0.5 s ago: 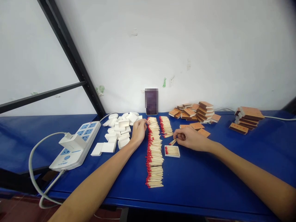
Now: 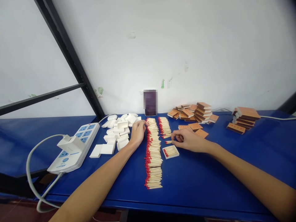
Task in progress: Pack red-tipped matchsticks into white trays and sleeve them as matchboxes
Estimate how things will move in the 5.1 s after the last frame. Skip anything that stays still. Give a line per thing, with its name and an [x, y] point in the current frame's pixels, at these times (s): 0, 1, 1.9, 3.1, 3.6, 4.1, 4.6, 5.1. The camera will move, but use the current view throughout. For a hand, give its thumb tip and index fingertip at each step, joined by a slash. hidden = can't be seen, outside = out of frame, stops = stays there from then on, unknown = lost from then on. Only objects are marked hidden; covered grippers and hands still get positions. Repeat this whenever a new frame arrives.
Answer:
right hand: [172, 142]/[174, 143] [171, 145]/[173, 148] [177, 140]/[172, 140] [171, 137]/[168, 141] [170, 137]/[166, 138] stops

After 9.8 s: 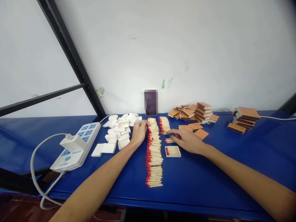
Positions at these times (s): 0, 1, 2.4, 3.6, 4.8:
right hand: [172, 136]/[166, 134] [171, 135]/[167, 135] [171, 135]/[168, 135] [172, 137]/[170, 139] [169, 141]/[168, 142]

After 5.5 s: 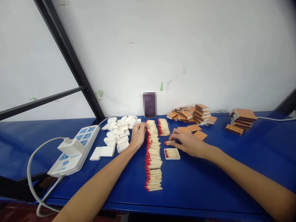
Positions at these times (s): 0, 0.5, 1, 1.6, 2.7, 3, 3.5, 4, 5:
small bunch of red-tipped matchsticks: [170, 143] [170, 141] [170, 142] [171, 143] [172, 152] [171, 152] [170, 152] [170, 152] hidden
right hand: [169, 142]/[170, 143] [170, 142]/[168, 143] [171, 141]/[168, 143] [172, 141]/[172, 144] [172, 152]/[172, 156] [172, 152]/[171, 156] [171, 152]/[170, 156] [171, 154]/[170, 157] [176, 145]/[172, 142]

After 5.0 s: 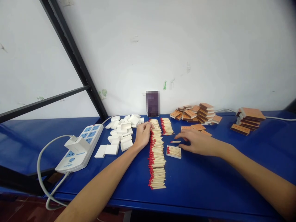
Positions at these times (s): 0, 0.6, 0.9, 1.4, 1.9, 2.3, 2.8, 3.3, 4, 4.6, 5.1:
white matchbox tray with matches: [174, 152] [174, 152] [174, 152] [174, 152] [173, 151] [172, 147] stops
single red-tipped matchstick: [176, 142] [179, 143] [177, 143] [175, 148] hidden hidden hidden hidden hidden hidden hidden
left hand: [150, 124]/[153, 130] [169, 144]/[169, 146] [169, 143]/[171, 143] [167, 141]/[167, 142] [165, 140]/[165, 142] [166, 143]/[166, 142] [163, 138]/[163, 140] [156, 127]/[158, 133] [147, 123]/[146, 130] [148, 123]/[151, 128] [148, 122]/[152, 125]
right hand: [179, 145]/[175, 141] [182, 144]/[183, 145] [181, 144]/[182, 146] [177, 149]/[177, 148] [180, 155]/[180, 154] [179, 150]/[178, 152] [178, 148]/[177, 151] [177, 148]/[172, 143] [175, 136]/[169, 135] [174, 137]/[171, 137] [172, 138]/[172, 141]

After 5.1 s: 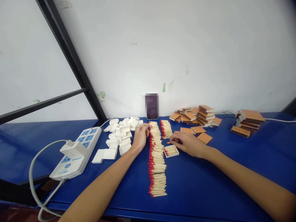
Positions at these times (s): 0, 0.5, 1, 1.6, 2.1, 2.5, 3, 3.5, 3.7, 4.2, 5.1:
right hand: [172, 141]/[172, 144] [172, 140]/[167, 139] [171, 139]/[167, 139] [172, 139]/[167, 139] [172, 139]/[168, 140] [172, 138]/[170, 140] [172, 138]/[170, 140] [171, 142]/[167, 142] [171, 142]/[169, 144] [170, 142]/[170, 144] [174, 140]/[173, 142]

